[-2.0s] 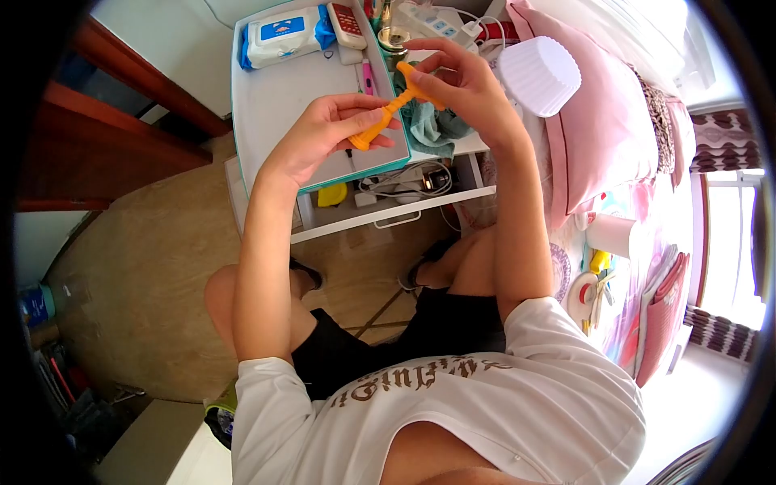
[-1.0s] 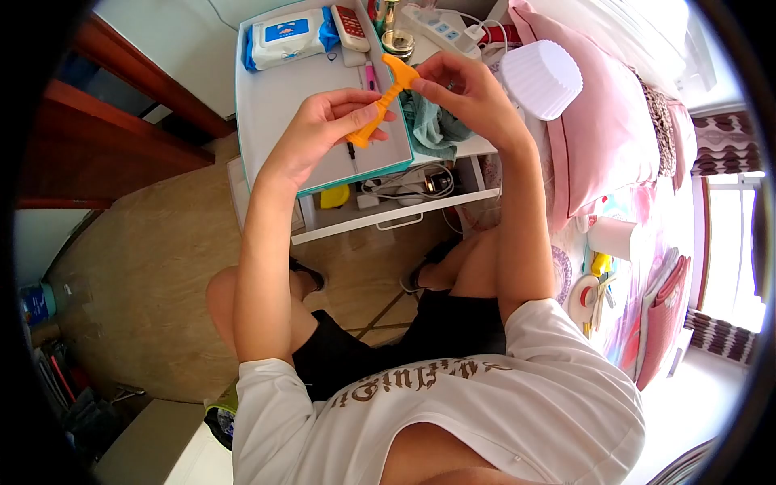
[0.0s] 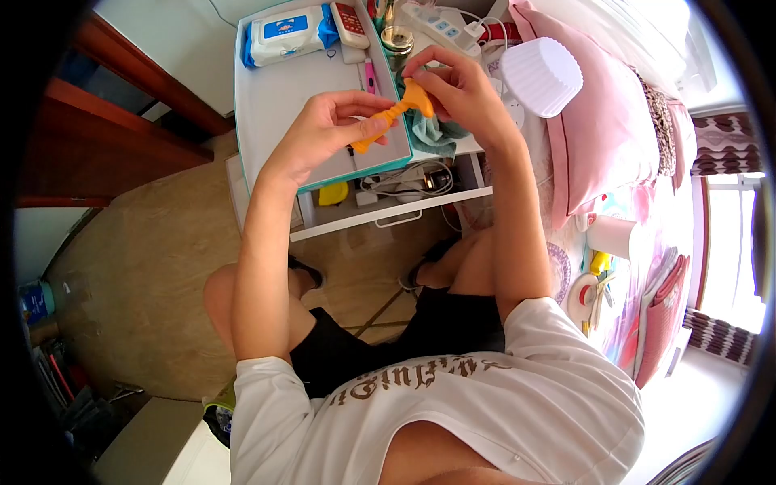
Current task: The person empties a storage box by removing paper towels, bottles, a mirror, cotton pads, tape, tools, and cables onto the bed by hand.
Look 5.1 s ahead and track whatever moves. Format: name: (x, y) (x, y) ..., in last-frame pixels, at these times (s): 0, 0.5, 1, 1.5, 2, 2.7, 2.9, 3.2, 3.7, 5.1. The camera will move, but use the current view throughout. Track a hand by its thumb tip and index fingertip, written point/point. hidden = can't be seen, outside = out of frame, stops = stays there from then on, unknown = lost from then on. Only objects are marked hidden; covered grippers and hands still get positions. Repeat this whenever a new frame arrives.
orange T-shaped plastic tool: (394, 114) (418, 205) (399, 190) (393, 187) (385, 194) stops
blue and white wet wipes pack: (289, 35) (289, 35) (289, 35) (289, 35) (289, 35) (289, 35) (289, 35) (289, 35) (281, 41) (609, 323)
left hand: (388, 122)/(391, 112) (403, 216)/(412, 197) (384, 191)/(386, 180) (386, 192)/(388, 179) (430, 232)/(448, 224) (325, 155)/(330, 162) (331, 161)/(333, 167) (336, 160)/(333, 166) (333, 160)/(331, 169) (604, 325)/(595, 309)
right hand: (414, 81)/(407, 71) (455, 121)/(434, 106) (442, 94)/(430, 97) (439, 86)/(432, 83) (392, 87)/(392, 81) (384, 98)/(386, 92) (386, 106)/(386, 95) (344, 85)/(343, 54) (293, 58)/(276, 26) (596, 341)/(618, 304)

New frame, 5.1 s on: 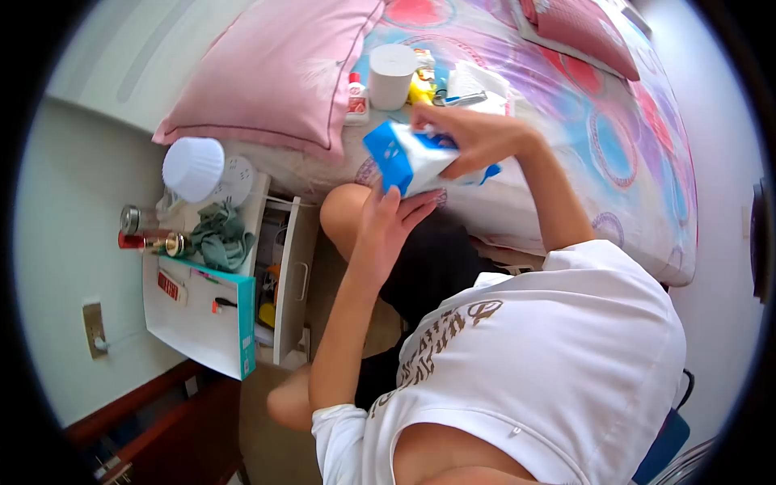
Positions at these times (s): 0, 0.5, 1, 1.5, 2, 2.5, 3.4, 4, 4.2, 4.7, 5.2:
blue and white wet wipes pack: (424, 158) (498, 61) (472, 80) stops
red and white remote control: (171, 287) (171, 287) (171, 287) (171, 287) (171, 287) (171, 287) (171, 287) (163, 312) (159, 320) (166, 221) (483, 43)
slim white remote control: (174, 274) (174, 274) (174, 274) (174, 274) (174, 274) (160, 278) (162, 290) (160, 294) (159, 303) (173, 197) (491, 30)
left hand: (392, 187)/(407, 166) (426, 178)/(423, 161) (321, 221)/(323, 210) (196, 319)/(191, 312) (204, 316)/(199, 311) (204, 317)/(199, 309) (187, 311)/(181, 309) (176, 325)/(165, 335) (165, 332)/(168, 332) (197, 283)/(188, 233) (345, 223)/(339, 194)
right hand: (446, 177)/(417, 130) (496, 70)/(505, 45) (476, 85)/(488, 49) (255, 270)/(239, 268) (182, 279)/(174, 276) (175, 276)/(164, 270) (164, 290)/(163, 278) (176, 303)/(167, 281) (173, 318)/(169, 290) (192, 225)/(185, 177) (490, 54)/(506, 35)

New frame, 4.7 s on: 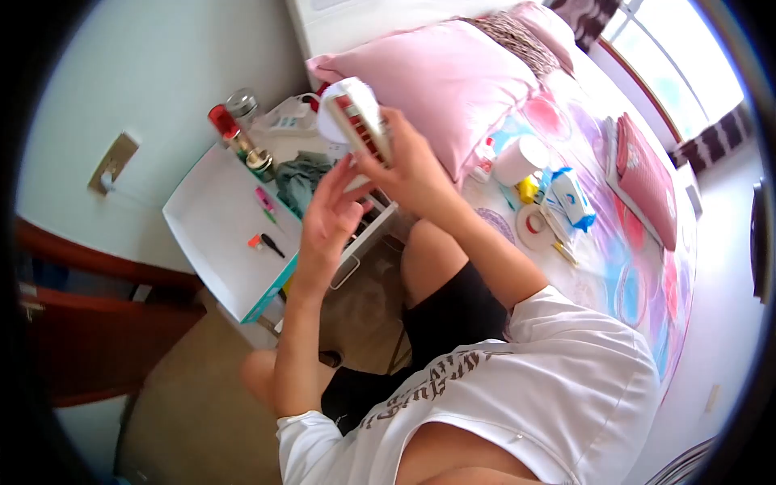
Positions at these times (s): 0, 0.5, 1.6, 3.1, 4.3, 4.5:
red and white remote control: (358, 130) (598, 176) hidden hidden hidden hidden
slim white remote control: (370, 119) (604, 169) (579, 227) stops
pink marker pen: (264, 199) (264, 199) (264, 199) (245, 214) (280, 159) (355, 161)
green-handled needle tool: (270, 217) hidden hidden hidden (305, 196) (376, 209)
small black screwdriver: (273, 245) (273, 245) hidden (271, 245) (246, 234) (273, 224)
small orange and white scraper: (256, 241) (256, 241) (256, 241) hidden (238, 245) (262, 246)
left hand: (358, 200)/(349, 156) (460, 245)/(467, 221) (302, 224)/(309, 213) (270, 249)/(258, 245) (245, 232)/(247, 235) (272, 226)/(275, 224)
right hand: (358, 154)/(379, 114) (600, 186)/(613, 178) (463, 219)/(455, 207) (265, 219)/(261, 215) (296, 194)/(297, 190) (369, 199)/(367, 195)

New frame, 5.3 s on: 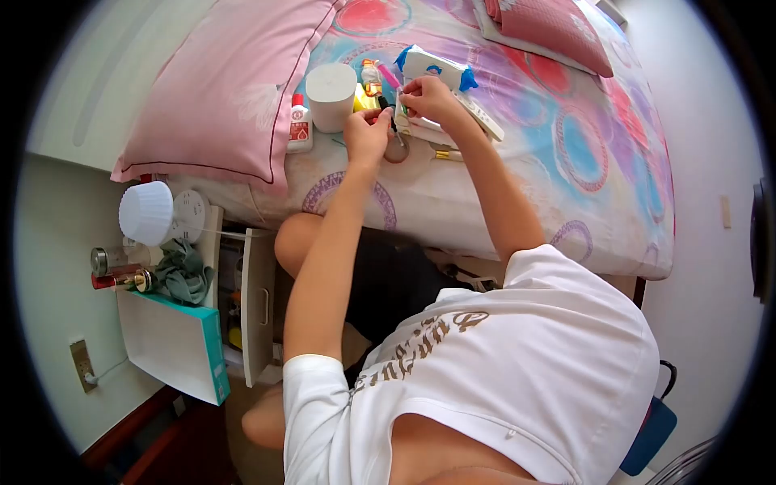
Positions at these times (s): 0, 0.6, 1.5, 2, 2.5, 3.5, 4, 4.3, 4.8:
small metal ring pin: hidden hidden hidden hidden hidden hidden hidden (148, 355) (315, 179)
left hand: (392, 110)/(388, 115) (383, 139)/(383, 114) (175, 381)/(162, 387) (183, 381)/(163, 386) (182, 383)/(163, 387) (181, 380)/(162, 387) (180, 377)/(161, 384) (178, 375)/(160, 385) (184, 370)/(164, 373)
right hand: (398, 99)/(401, 96) (420, 85)/(416, 74) (166, 336)/(155, 333) (157, 310)/(150, 300) (155, 317)/(149, 310) (154, 313)/(151, 306) (152, 313)/(151, 306) (144, 352)/(143, 348) (312, 178)/(313, 174)

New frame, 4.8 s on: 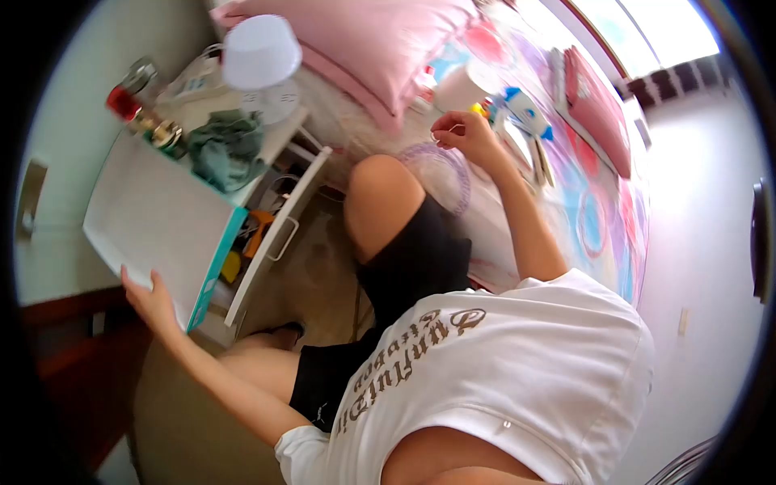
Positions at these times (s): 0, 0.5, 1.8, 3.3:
shallow teal and white box: (164, 227) (162, 228) (151, 244) (141, 269)
small metal ring pin: (436, 137) (500, 145) hidden hidden
left hand: (150, 272)/(122, 265) (146, 280)/(116, 273) (150, 301)/(134, 295) (126, 316)/(132, 306)
right hand: (435, 134)/(435, 132) (503, 148)/(504, 144) (181, 195)/(185, 170) (167, 197)/(167, 184)

